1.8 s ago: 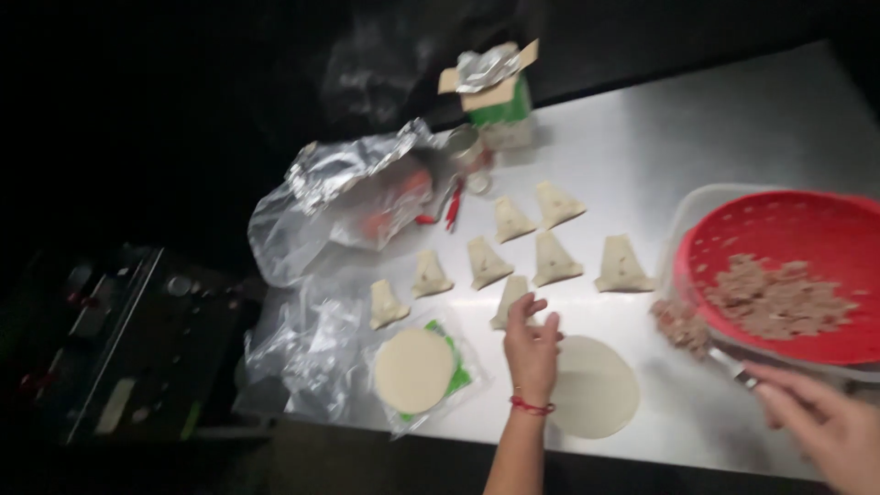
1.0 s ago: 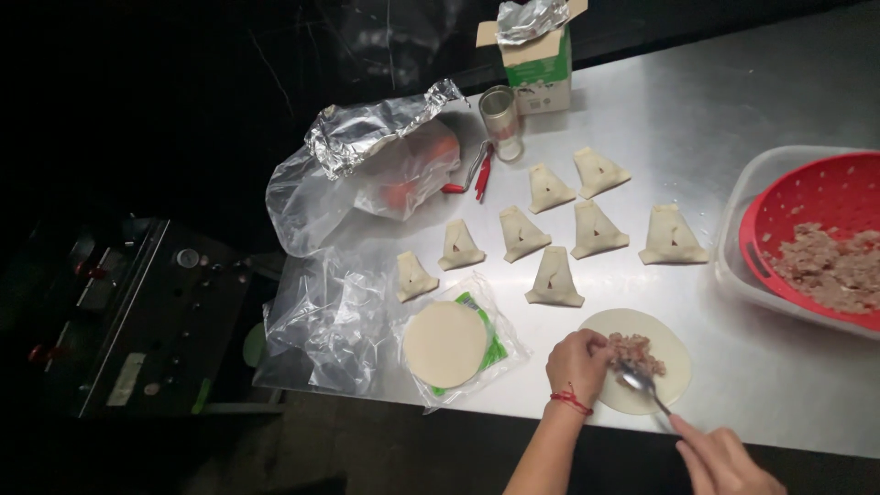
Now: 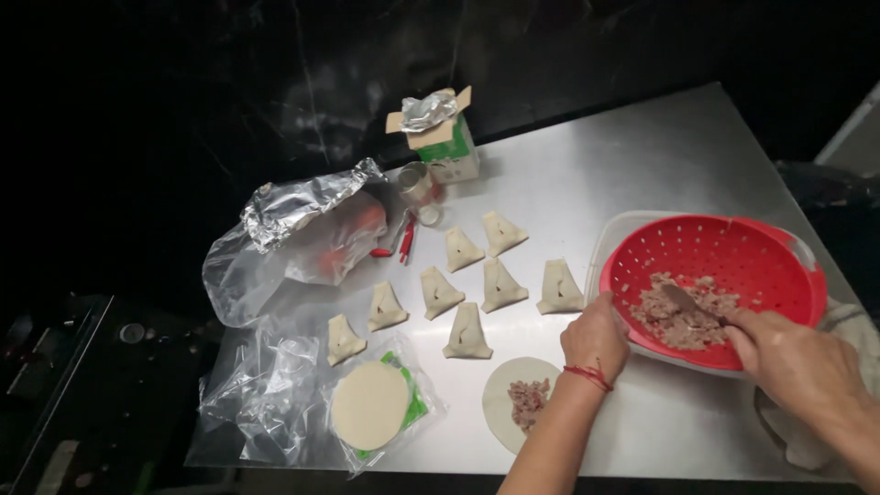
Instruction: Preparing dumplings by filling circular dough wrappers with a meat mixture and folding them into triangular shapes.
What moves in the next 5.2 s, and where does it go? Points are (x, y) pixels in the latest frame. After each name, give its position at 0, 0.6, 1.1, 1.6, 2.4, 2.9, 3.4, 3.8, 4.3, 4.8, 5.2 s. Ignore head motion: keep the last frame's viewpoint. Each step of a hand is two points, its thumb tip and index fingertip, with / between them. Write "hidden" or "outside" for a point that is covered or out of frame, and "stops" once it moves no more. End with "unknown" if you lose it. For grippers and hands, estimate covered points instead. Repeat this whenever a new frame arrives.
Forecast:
metal spoon with black handle: (707, 316) (669, 320) (647, 380) (527, 428) (689, 307) (685, 328) (688, 340) (539, 404) (672, 295) (659, 308) (659, 308)
left hand: (620, 327)/(608, 296) (632, 325)/(622, 285) (503, 360)/(495, 344) (511, 403)/(501, 393) (635, 336)/(617, 304) (639, 311)/(615, 288) (500, 345)/(485, 332) (516, 404)/(509, 388) (498, 412)/(502, 385) (491, 393)/(485, 391) (500, 390)/(492, 390)
right hand: (728, 343)/(731, 325) (703, 345)/(701, 336) (696, 409)/(689, 395) (583, 459)/(578, 438) (712, 320)/(711, 303) (716, 360)/(718, 345) (733, 366)/(725, 364) (578, 442)/(579, 421) (687, 391)/(689, 380) (566, 384)/(575, 377) (571, 385)/(579, 378)

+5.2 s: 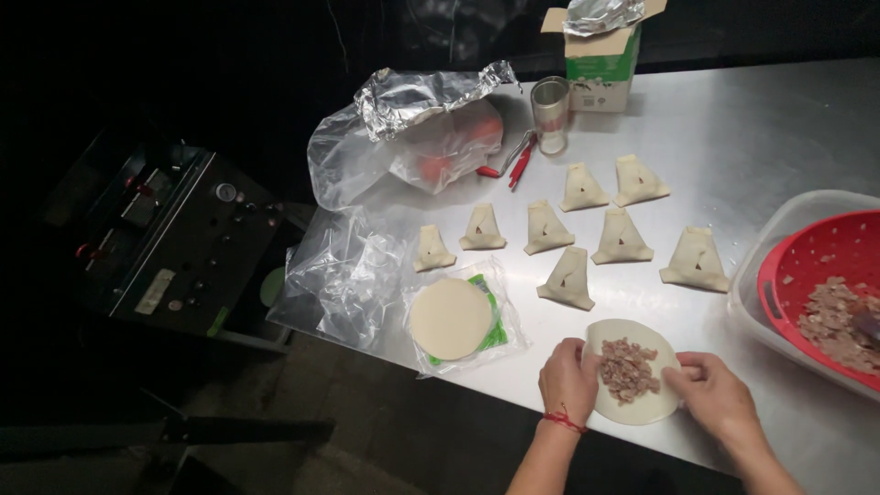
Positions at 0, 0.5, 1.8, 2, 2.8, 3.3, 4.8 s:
dough wrapper for dumpling: (631, 371) (620, 370) (628, 379) (631, 377) (628, 365) (630, 364) (696, 207)
left hand: (596, 355)/(584, 352) (611, 347)/(599, 352) (606, 329)/(607, 328) (601, 338)/(612, 335) (610, 407)/(606, 377) (609, 391)/(605, 384) (702, 193)/(691, 188)
right hand: (670, 371)/(679, 367) (629, 377)/(637, 367) (628, 334)/(625, 327) (648, 343)/(633, 336) (622, 414)/(627, 401) (658, 391)/(668, 388) unknown

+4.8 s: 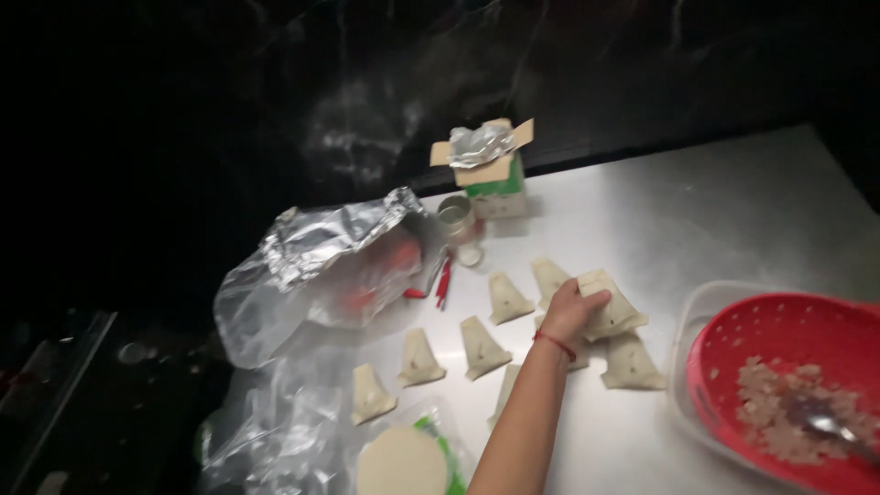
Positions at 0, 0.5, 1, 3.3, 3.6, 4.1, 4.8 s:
metal spoon with black handle: (846, 436) (846, 436) hidden (822, 450) outside outside outside
dough wrapper for dumpling: (606, 307) (625, 282) stops
left hand: (608, 292)/(598, 286) (598, 267)/(565, 244) (386, 476)/(364, 466) (379, 426)/(356, 411) (694, 466)/(670, 419) (747, 424)/(696, 371) (763, 428)/(709, 369)

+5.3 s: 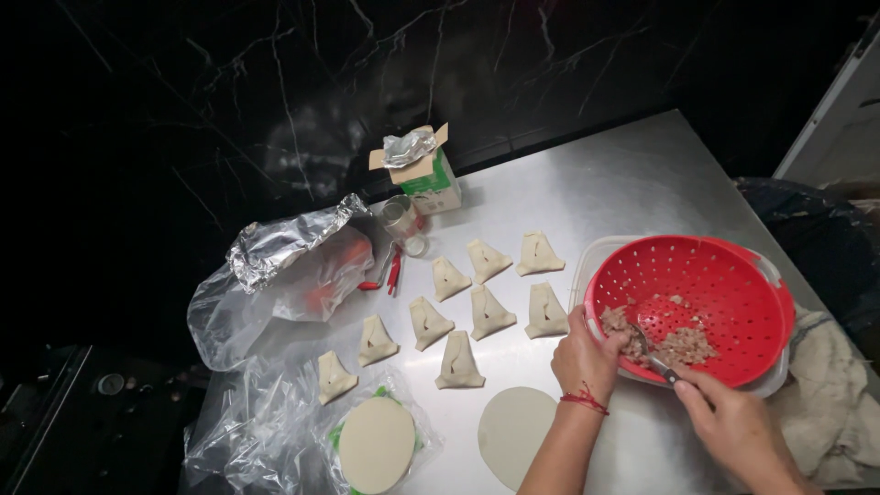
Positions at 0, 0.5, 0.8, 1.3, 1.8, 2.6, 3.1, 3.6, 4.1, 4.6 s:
metal spoon with black handle: (655, 360) (676, 356) (595, 430) (556, 470) (548, 467) (677, 333) (681, 355) (720, 345) (702, 375) (730, 347)
left hand: (626, 335)/(581, 306) (518, 341)/(503, 332) (481, 404)/(477, 396) (495, 433)/(492, 427) (498, 440)/(491, 430) (619, 357)/(591, 322) (640, 356)/(597, 313) (642, 339)/(582, 310) (651, 362)/(592, 309) (616, 337)/(561, 310)
right hand: (682, 386)/(681, 370) (709, 388)/(703, 376) (630, 456)/(629, 443) outside/(573, 484) outside/(573, 474) (713, 354)/(709, 332) (718, 385)/(711, 361) (758, 372)/(750, 363) (737, 394)/(736, 381) (776, 366)/(753, 371)

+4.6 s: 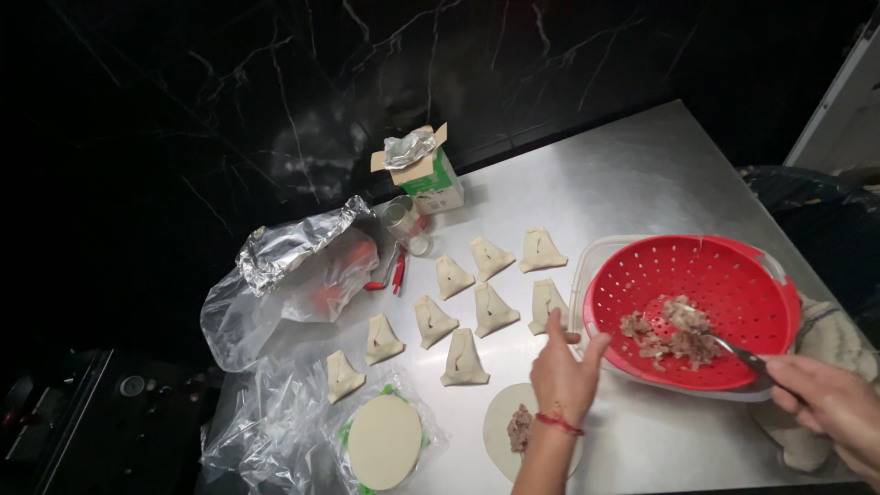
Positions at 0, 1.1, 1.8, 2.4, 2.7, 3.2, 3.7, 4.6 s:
metal spoon with black handle: (729, 348) (535, 474) (541, 486) (695, 367) (709, 379) (694, 371) (548, 456) (743, 381)
left hand: (607, 340)/(553, 313) (509, 441)/(499, 430) (508, 449)/(502, 439) (567, 423)/(560, 403) (644, 406)/(632, 376) (579, 386)/(561, 351) (518, 468)/(506, 449) (502, 447)/(488, 433)
right hand: (775, 368)/(752, 372) outside/(595, 483) outside/(598, 479) (735, 377)/(743, 362) (749, 395)/(752, 381) (747, 390)/(735, 394) (605, 478)/(605, 457) (760, 396)/(758, 377)

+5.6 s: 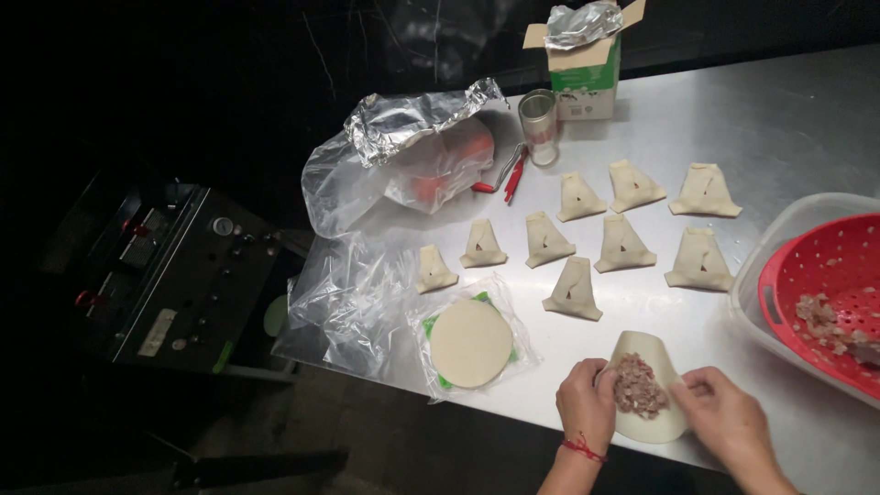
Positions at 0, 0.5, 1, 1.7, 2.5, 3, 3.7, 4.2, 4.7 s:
dough wrapper for dumpling: (645, 386) (638, 389) (649, 390) (646, 392) (638, 379) (643, 379) (648, 372) (694, 347) (669, 313)
left hand: (612, 370)/(607, 368) (634, 376)/(624, 372) (644, 370)/(643, 364) (615, 354)/(631, 353) (615, 414)/(616, 398) (616, 400)/(598, 388) (640, 377)/(622, 348) (684, 336)/(663, 313) (461, 330)/(445, 318)
right hand: (672, 390)/(685, 386) (648, 359)/(660, 356) (626, 344)/(656, 335) (668, 358)/(657, 346) (630, 428)/(637, 419) (669, 406)/(689, 403) (664, 396)/(673, 372) (719, 401)/(710, 382) (670, 363)/(665, 353)

